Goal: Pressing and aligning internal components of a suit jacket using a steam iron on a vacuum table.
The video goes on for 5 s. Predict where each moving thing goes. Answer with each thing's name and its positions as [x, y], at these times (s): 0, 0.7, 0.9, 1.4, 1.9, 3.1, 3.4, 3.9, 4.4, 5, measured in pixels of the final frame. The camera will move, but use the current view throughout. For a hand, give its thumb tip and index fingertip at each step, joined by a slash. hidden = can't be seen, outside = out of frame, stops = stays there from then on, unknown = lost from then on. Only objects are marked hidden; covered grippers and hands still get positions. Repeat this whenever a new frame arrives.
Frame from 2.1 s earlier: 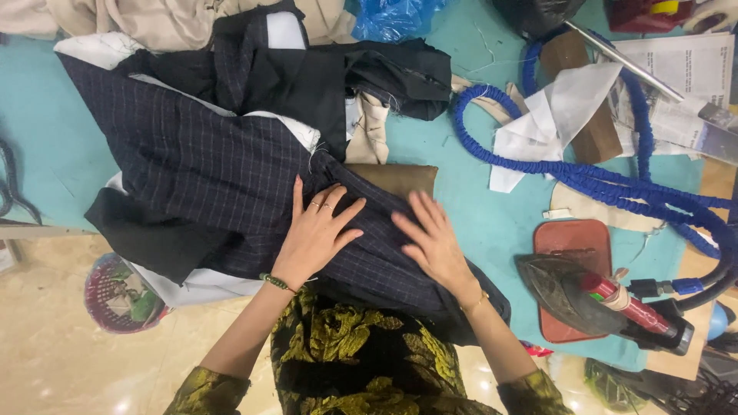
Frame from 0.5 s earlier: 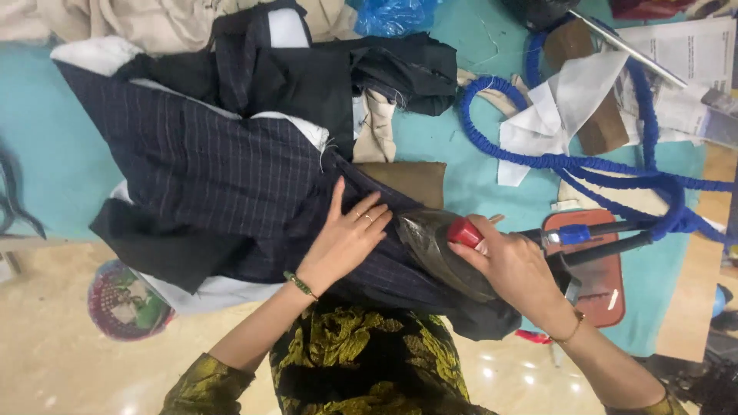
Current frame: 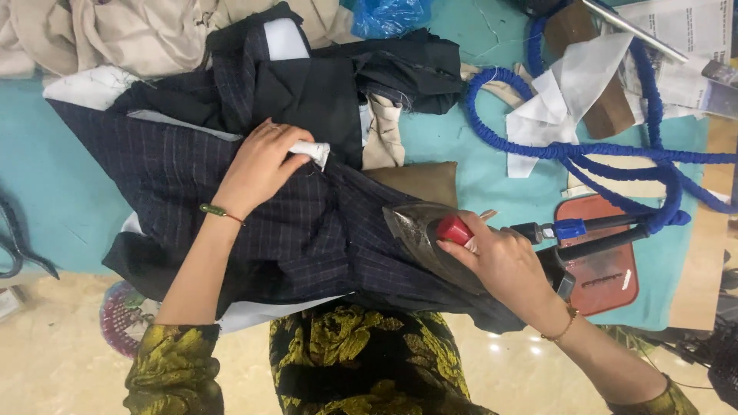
navy plaid suit jacket: [283, 202] [285, 205] [290, 201] [288, 198] [287, 198] [290, 194] [288, 196] [290, 195] [297, 196] [297, 202]
steam iron with red handle and blue hose: [455, 248] [398, 225] [389, 220] [435, 250] [388, 215] [484, 277] [446, 246] [450, 243] [586, 299] [638, 271]
left hand: [309, 160]/[312, 141] [287, 152]/[295, 147] [286, 151]/[297, 145] [284, 150]/[296, 144] [284, 150]/[295, 143] [283, 148]/[293, 141] [281, 149]/[293, 141] [281, 146]/[292, 139] [281, 146]/[293, 139] [261, 151]/[268, 145]
right hand: [449, 250]/[460, 224] [384, 221]/[409, 199] [372, 216]/[400, 195] [430, 252]/[456, 229] [367, 209]/[393, 185] [477, 276]/[499, 253] [422, 244]/[447, 224] [418, 245]/[438, 211] [581, 281]/[580, 267] [595, 236]/[606, 232]

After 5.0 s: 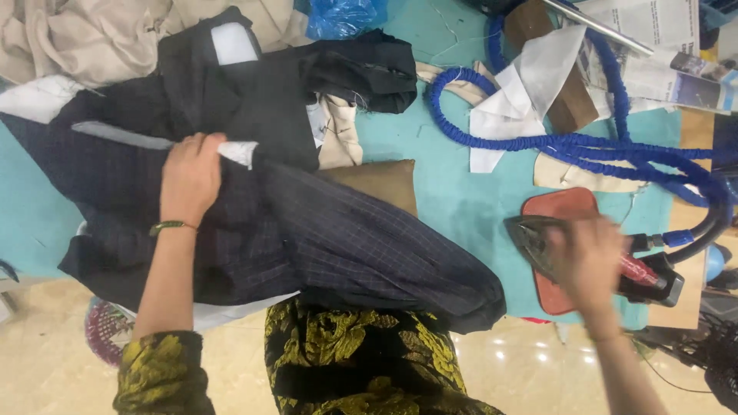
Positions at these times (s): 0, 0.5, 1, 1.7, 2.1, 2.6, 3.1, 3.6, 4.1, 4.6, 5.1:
navy plaid suit jacket: [254, 202] [241, 197] [273, 209] [234, 202] [237, 199] [225, 216] [219, 217] [225, 210] [213, 217] [215, 218] [226, 214]
steam iron with red handle and blue hose: [582, 261] [579, 260] [579, 260] [579, 260] [579, 260] [535, 265] [219, 256] [232, 266] [103, 246] [90, 263] [285, 293]
left hand: [215, 151]/[222, 145] [111, 151]/[115, 147] [262, 194]/[262, 168] [376, 265]/[361, 213] [346, 254]/[326, 209] [357, 285]/[343, 253] [198, 173]/[182, 149] [159, 162]/[156, 158] [157, 162]/[152, 166] stops
right hand: [554, 229]/[564, 225] [451, 231]/[455, 241] [428, 232]/[425, 211] [400, 266]/[398, 224] [518, 245]/[539, 213] [549, 256]/[563, 211] [279, 220]/[286, 185] [333, 227]/[348, 195] [216, 200]/[229, 164] [246, 205]/[259, 172] [400, 254]/[403, 219]

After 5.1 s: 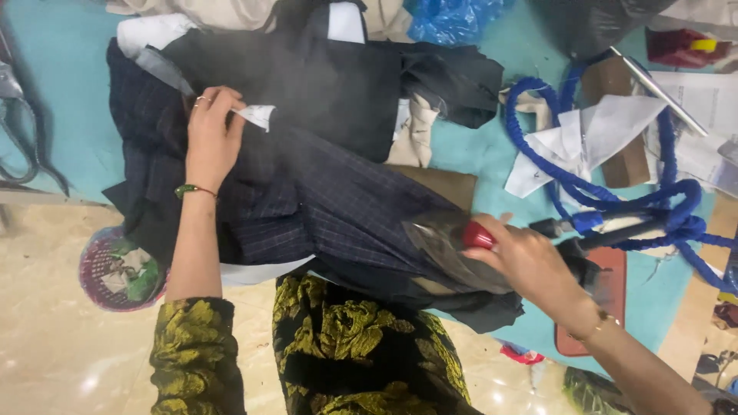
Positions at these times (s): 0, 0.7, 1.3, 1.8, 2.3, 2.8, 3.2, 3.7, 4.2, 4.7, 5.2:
navy plaid suit jacket: [294, 179] [300, 188] [298, 169] [298, 143] [310, 146] [371, 162] [351, 130] [352, 135] [344, 147] [372, 198] [365, 194]
steam iron with red handle and blue hose: [475, 256] [604, 306] [647, 351] stops
left hand: [241, 113]/[241, 110] [184, 129]/[181, 110] [124, 222]/[127, 237] [267, 252]/[247, 284] [213, 245]/[245, 198] [321, 287]/[318, 219] [337, 202]/[341, 180] [330, 85]/[315, 73] [266, 40]/[229, 65] [272, 175]/[268, 182] [319, 98]/[312, 124]
right hand: [465, 257]/[474, 226] [640, 286]/[628, 287] [511, 187]/[512, 177] [465, 110]/[482, 40] [355, 313]/[361, 265] [571, 236]/[559, 214] [557, 190]/[575, 175] [333, 204]/[364, 163] [458, 262]/[458, 243] [499, 288]/[497, 267] [472, 158]/[478, 160]

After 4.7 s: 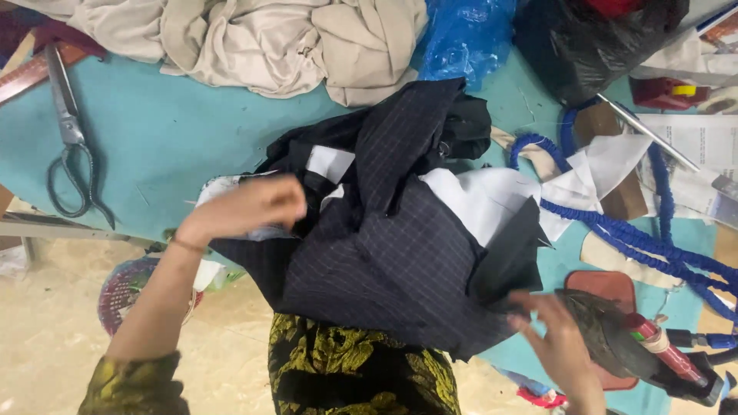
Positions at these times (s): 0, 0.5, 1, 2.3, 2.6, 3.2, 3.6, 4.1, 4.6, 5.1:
navy plaid suit jacket: [392, 231] [384, 227] [380, 140] [389, 143] [447, 184] [445, 198] [449, 188] [487, 136] [405, 147] [405, 149]
left hand: [305, 210]/[299, 217] [346, 144]/[338, 165] unknown
right hand: [513, 317]/[510, 297] [481, 194]/[486, 196] [582, 45]/[599, 37] [625, 154]/[626, 143] [667, 165]/[704, 140] [508, 220]/[530, 212] [554, 206]/[561, 197] outside [498, 153]/[497, 142] [464, 150]/[456, 142]

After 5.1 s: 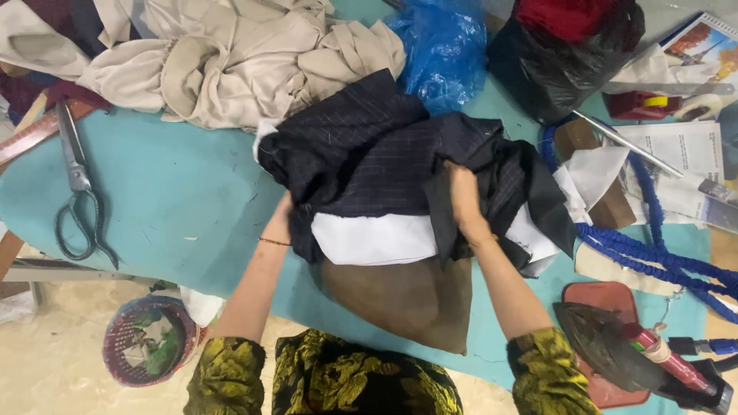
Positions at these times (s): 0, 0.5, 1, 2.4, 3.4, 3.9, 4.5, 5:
navy plaid suit jacket: [392, 173] [382, 138] [392, 199] [430, 187] [392, 209] stops
left hand: [300, 169]/[306, 162] [192, 61]/[213, 58] [168, 35]/[174, 7] [194, 185]/[183, 166] [437, 236]/[435, 221] [433, 243]/[424, 230] [441, 258]/[452, 246] [451, 252]/[460, 243]
right hand: [449, 170]/[442, 163] [647, 159]/[632, 106] [539, 194]/[540, 166] [603, 156]/[607, 137] [495, 236]/[461, 211] [493, 222]/[488, 221] [523, 212]/[514, 219] [512, 248]/[508, 249]

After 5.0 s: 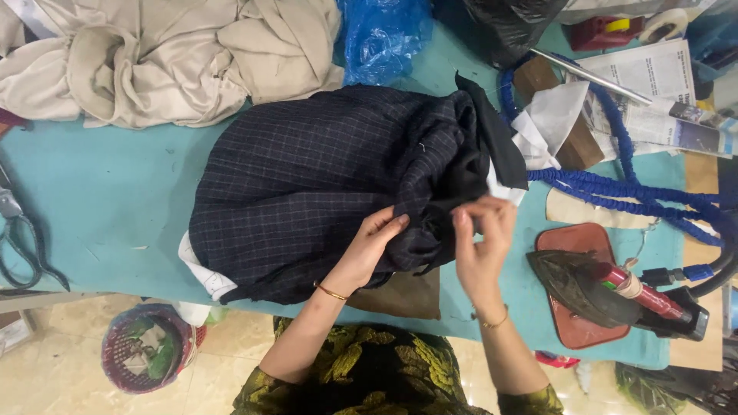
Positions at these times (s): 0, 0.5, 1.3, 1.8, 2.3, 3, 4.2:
navy plaid suit jacket: [340, 187] [349, 181] [347, 187] [345, 186] [345, 183] [349, 186] [380, 188]
left hand: [408, 220]/[418, 209] [404, 220]/[415, 216] [417, 238]/[424, 233] [416, 240]/[421, 230] [408, 216]/[404, 196] [354, 261]/[342, 256] [281, 264]/[274, 260]
right hand: [461, 208]/[459, 209] [443, 219]/[438, 235] [441, 201]/[439, 233] [435, 214]/[434, 223] [473, 215]/[468, 219] [512, 214]/[505, 219] [556, 177]/[547, 172]

